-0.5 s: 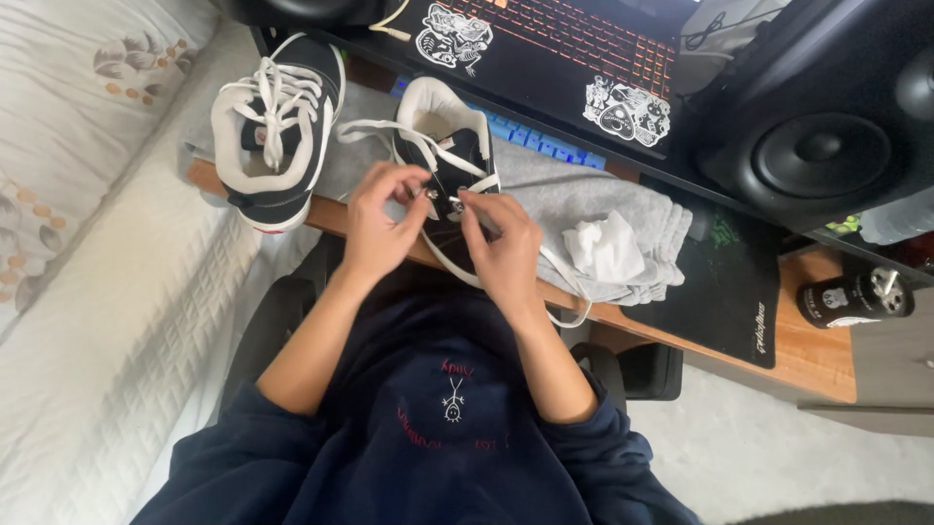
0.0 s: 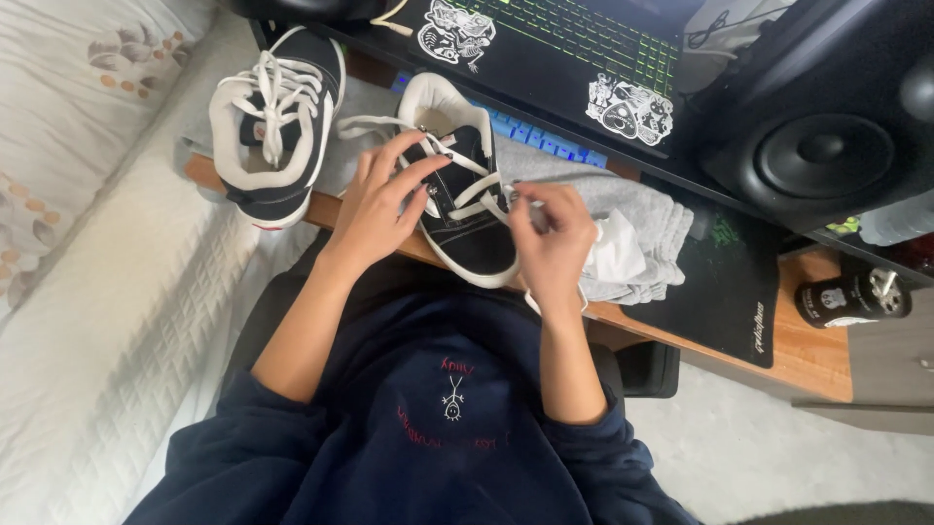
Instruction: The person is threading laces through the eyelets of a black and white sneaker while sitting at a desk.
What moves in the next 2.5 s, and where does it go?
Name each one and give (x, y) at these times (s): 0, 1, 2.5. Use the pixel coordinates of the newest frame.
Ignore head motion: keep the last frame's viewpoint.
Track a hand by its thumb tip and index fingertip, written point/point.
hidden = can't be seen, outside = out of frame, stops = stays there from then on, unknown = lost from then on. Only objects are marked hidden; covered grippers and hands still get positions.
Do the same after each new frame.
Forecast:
white shoelace: (479, 190) (475, 181) (457, 181)
left hand: (419, 184)/(444, 160) (423, 196)/(435, 184) (427, 200)/(437, 185)
right hand: (515, 201)/(511, 192) (441, 212)/(451, 214) (431, 220)/(450, 188)

